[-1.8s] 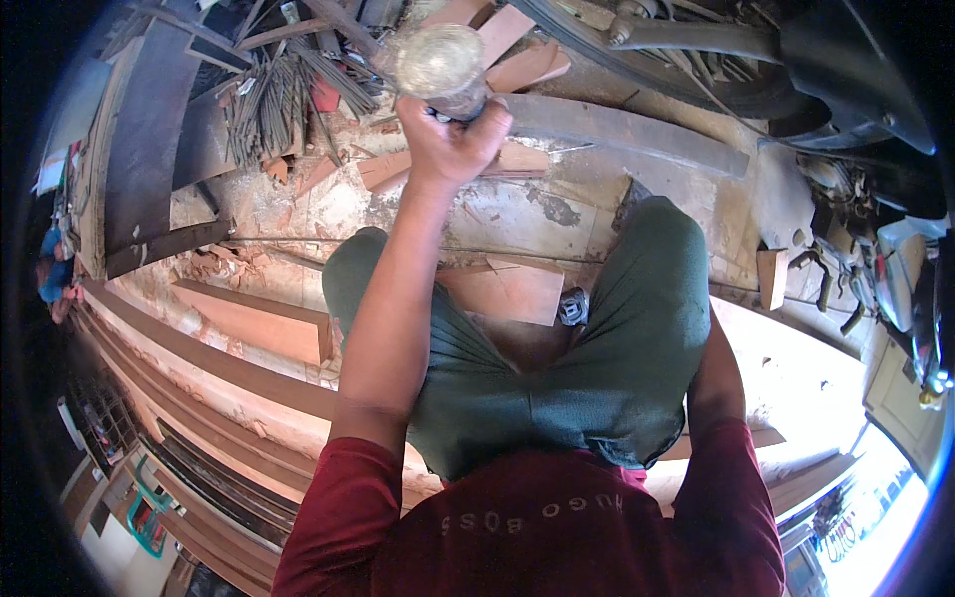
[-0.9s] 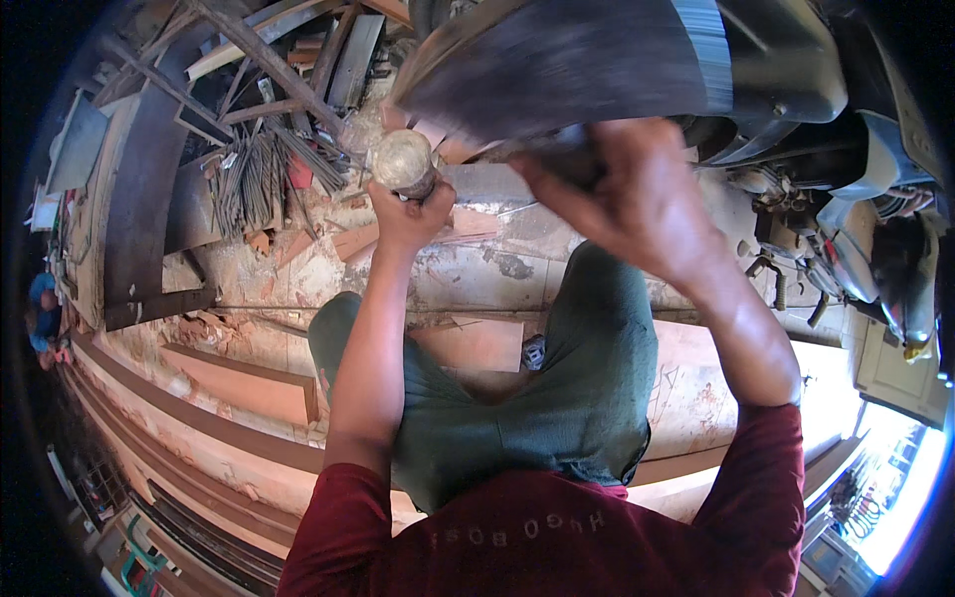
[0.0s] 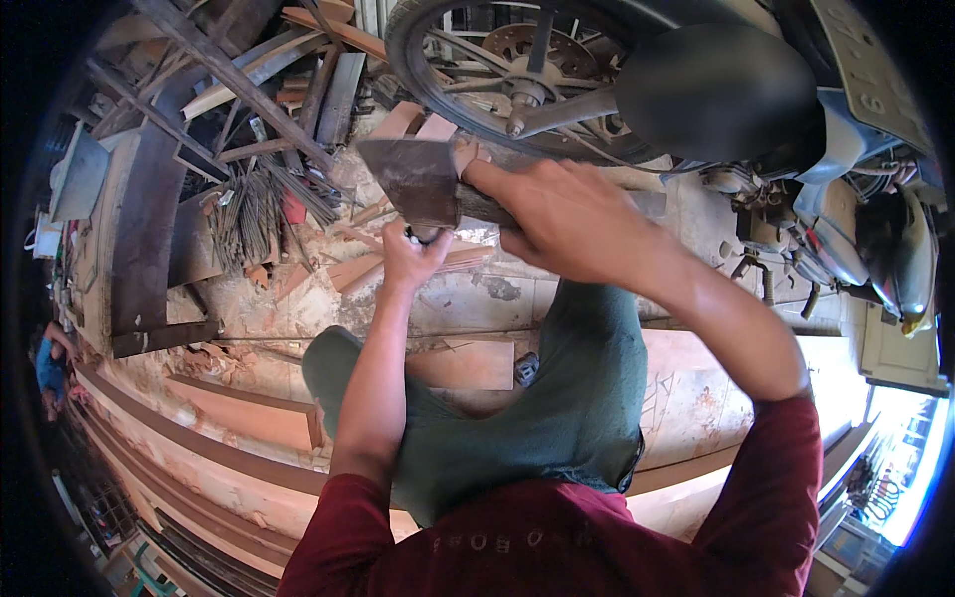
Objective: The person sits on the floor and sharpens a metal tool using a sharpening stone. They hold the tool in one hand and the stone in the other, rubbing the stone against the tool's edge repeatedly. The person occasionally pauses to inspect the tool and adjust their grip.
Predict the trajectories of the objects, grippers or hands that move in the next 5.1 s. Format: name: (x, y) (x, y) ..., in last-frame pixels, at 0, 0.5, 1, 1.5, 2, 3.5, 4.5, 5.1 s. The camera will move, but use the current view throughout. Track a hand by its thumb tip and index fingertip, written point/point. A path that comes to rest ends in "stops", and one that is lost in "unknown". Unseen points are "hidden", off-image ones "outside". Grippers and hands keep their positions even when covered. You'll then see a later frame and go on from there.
wooden-handled chisel: (424, 233) (367, 224) (481, 218) (506, 222) (545, 219) (445, 170) (445, 188) (446, 188)
short-handled hatchet: (436, 191) (570, 252) stops
bunch of metal nails: hidden (389, 258) (486, 264) (496, 266) hidden (412, 240) (414, 244) (420, 246)
thin reddish wood strip: (466, 263) (466, 263) (466, 263) (466, 263) (466, 263) (433, 223) (434, 242) (438, 246)
left hand: (441, 225)/(434, 214) (379, 198)/(378, 209) (499, 194)/(491, 210) (470, 189)/(502, 219) (486, 286)/(485, 277) (428, 242)/(419, 228) (431, 243)/(426, 231) (436, 244)/(429, 234)
right hand: (508, 223)/(486, 174) (577, 278)/(578, 263) (519, 225)/(519, 202) (498, 227)/(509, 205) (525, 208)/(535, 194) (452, 173)/(438, 135) (410, 167)/(432, 160) (409, 175)/(431, 167)

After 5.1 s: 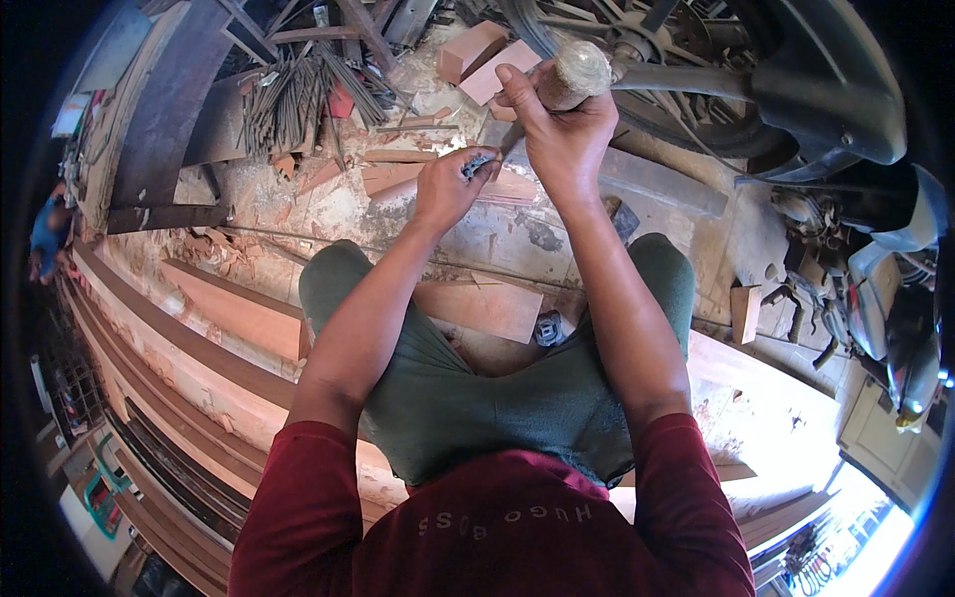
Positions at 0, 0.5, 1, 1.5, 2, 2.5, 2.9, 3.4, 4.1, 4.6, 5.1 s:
wooden-handled chisel: (543, 101) (540, 96) (539, 96) (534, 98) (517, 109) (516, 111) (519, 113) (531, 116) (444, 88) (519, 82) (589, 167)
short-handled hatchet: (624, 221) (624, 221) (624, 221) (624, 221) (624, 221) (624, 221) (763, 86) outside (635, 159) (626, 222) (626, 222)
bunch of metal nails: (477, 164) (474, 165) (477, 159) (486, 155) (482, 157) (482, 158) (481, 159) (486, 160) (452, 147) (476, 153) (499, 143)
thin reddish wood strip: (495, 170) (494, 171) hidden hidden hidden hidden hidden hidden (487, 162) (487, 189) (469, 61)
left hand: (495, 167)/(491, 154) (493, 166)/(488, 155) (509, 175)/(500, 138) (509, 165)/(495, 139) (513, 164)/(496, 137) (512, 165)/(495, 138) (510, 167)/(493, 139) (517, 168)/(502, 139) (484, 149)/(470, 135) (508, 157)/(495, 134) (511, 137)/(503, 102)
right hand: (505, 75)/(532, 74) (494, 76)/(529, 60) (490, 77)/(519, 68) (485, 91)/(526, 61) (651, 262)/(657, 249) (640, 259)/(646, 247) (720, 159)/(745, 119) (721, 133)/(743, 53) (654, 219)/(657, 186) (646, 210)/(650, 193) (583, 191)/(599, 178)

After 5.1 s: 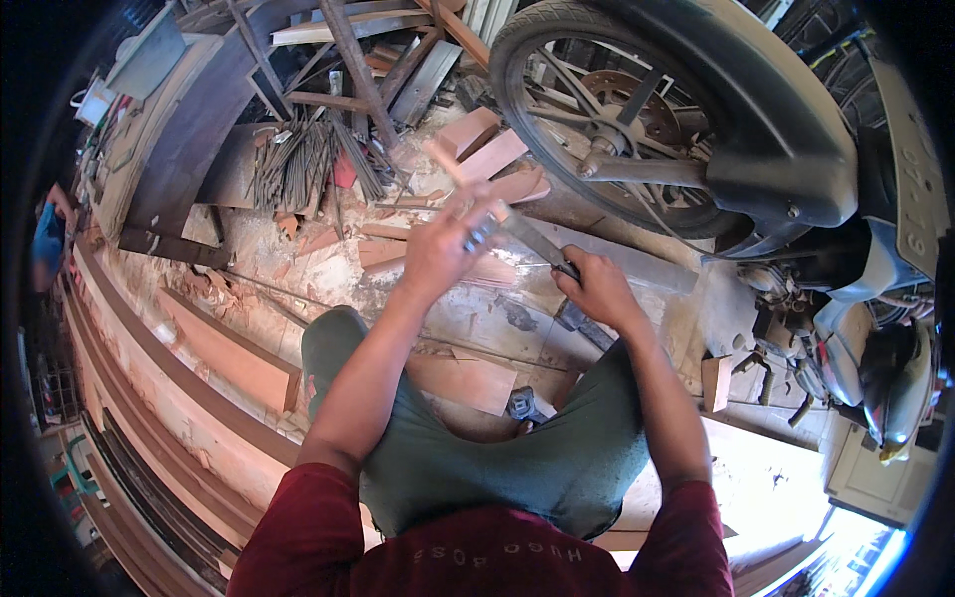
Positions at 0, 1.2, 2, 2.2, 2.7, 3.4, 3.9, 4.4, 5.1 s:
wooden-handled chisel: (555, 257) (520, 275) (525, 265) (532, 272) (547, 256) (536, 280) (527, 273) (521, 276) (452, 246)
bunch of metal nails: (476, 236) (417, 242) (435, 241) (428, 246) (445, 239) (448, 247) (459, 312) (477, 313) (477, 313)
thin reddish wood strip: (452, 167) (439, 205) (476, 227) (474, 241) (503, 243) (515, 281) stops
left hand: (487, 231)/(481, 199) (398, 171)/(408, 192) (418, 191)/(431, 198) (407, 195)/(423, 197) (457, 236)/(455, 218) (449, 262)/(441, 241) (457, 316)/(456, 304) (491, 296)/(495, 262) (477, 247)/(467, 242)
right hand: (549, 279)/(565, 266) (513, 283)/(529, 284) (505, 252)/(500, 264) (505, 265)/(505, 267) (526, 262)/(528, 257) (528, 279)/(534, 281) (524, 253)/(517, 259) (522, 259)/(519, 265) (580, 355)/(584, 342)

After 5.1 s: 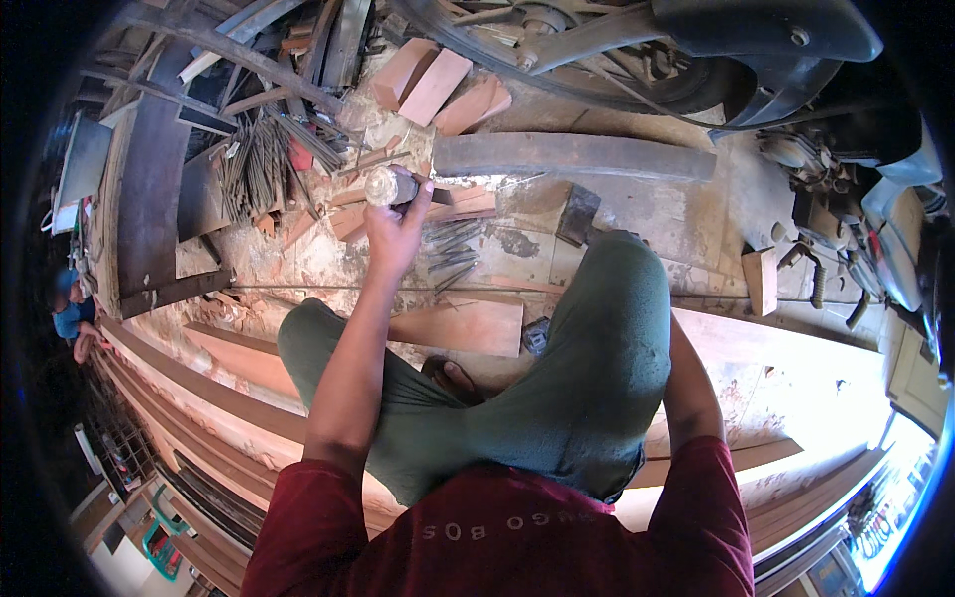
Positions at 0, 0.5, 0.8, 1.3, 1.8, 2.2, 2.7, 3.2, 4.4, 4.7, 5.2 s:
wooden-handled chisel: (406, 190) (422, 193) (429, 187) (426, 190) (437, 189) (371, 179) (341, 205) (328, 206) (393, 168) (389, 186) (394, 186)
short-handled hatchet: (583, 221) (586, 167) (524, 121) (440, 167) (434, 163) (490, 117) (515, 178) (479, 212) stops
thin reddish wood strip: (466, 215) (466, 215) hidden hidden hidden (417, 213) (400, 203) (328, 197) (448, 170) (454, 197) (440, 180)
left hand: (433, 182)/(422, 179) (451, 186)/(441, 184) (453, 190)/(441, 180) (455, 194)/(444, 178) (455, 191)/(442, 174) (372, 159)/(361, 161) (308, 185)/(313, 197) (279, 189)/(286, 198) (406, 166)/(393, 160) (401, 188)/(384, 184) (411, 172)/(406, 165)
right hand: (603, 273)/(607, 256) (600, 214)/(618, 187) (497, 180)/(515, 127) (487, 203)/(478, 161) (487, 202)/(489, 158) (494, 167)/(515, 143) (512, 202)/(535, 192) (408, 201)/(402, 236) (489, 157)/(495, 164) (478, 198)/(473, 192) (476, 185)/(475, 168)

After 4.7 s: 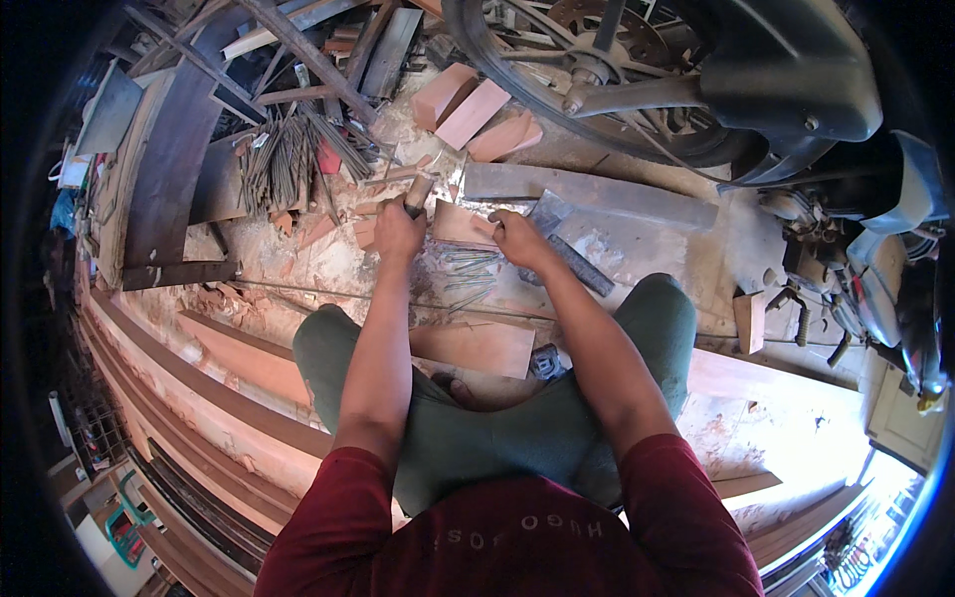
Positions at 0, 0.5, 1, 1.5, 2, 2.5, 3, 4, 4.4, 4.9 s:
wooden-handled chisel: (410, 207) (426, 206) (447, 208) (457, 209) (460, 210) (445, 207) (451, 205) (462, 217) (462, 216) (436, 203)
short-handled hatchet: (558, 236) (558, 236) (558, 236) (554, 238) (556, 238) (576, 218) (592, 182) (478, 210) (477, 207) (611, 219)
thin reddish wood strip: (482, 224) (475, 206) hidden hidden hidden hidden hidden hidden hidden (513, 239)
left hand: (422, 211)/(405, 204) (444, 195)/(440, 188) (473, 216)/(468, 208) (483, 219)/(475, 209) (484, 218)/(477, 211) (464, 212)/(455, 205) (477, 218)/(472, 208) (488, 220)/(482, 207) (487, 223)/(481, 204) (440, 193)/(431, 190)
right hand: (495, 228)/(490, 221) (495, 214)/(495, 199) (614, 258)/(615, 241) (583, 278)/(583, 259) (583, 278)/(585, 261) (614, 258)/(613, 237) (596, 245)/(596, 198) (530, 259)/(534, 216) (521, 255)/(529, 213) (626, 260)/(630, 243)

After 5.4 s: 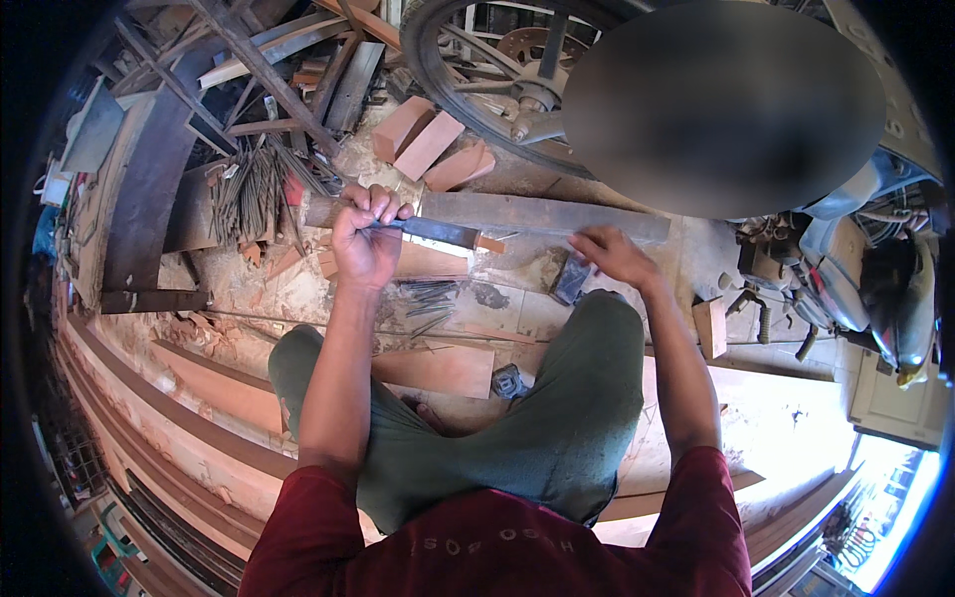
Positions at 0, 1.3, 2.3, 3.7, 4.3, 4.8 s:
wooden-handled chisel: (391, 222) (419, 209) (476, 192) (440, 252) stops
thin reddish wood strip: (491, 243) (487, 232) (413, 273) (444, 267) stops
left hand: (372, 213)/(365, 209) (443, 210)/(433, 210) (414, 271)/(403, 262) (454, 279)/(444, 271) stops
right hand: (574, 248)/(577, 251) (488, 236)/(505, 229) (469, 195)/(469, 187) (451, 271)/(450, 238) (434, 266)/(450, 241) (433, 265)/(454, 249)

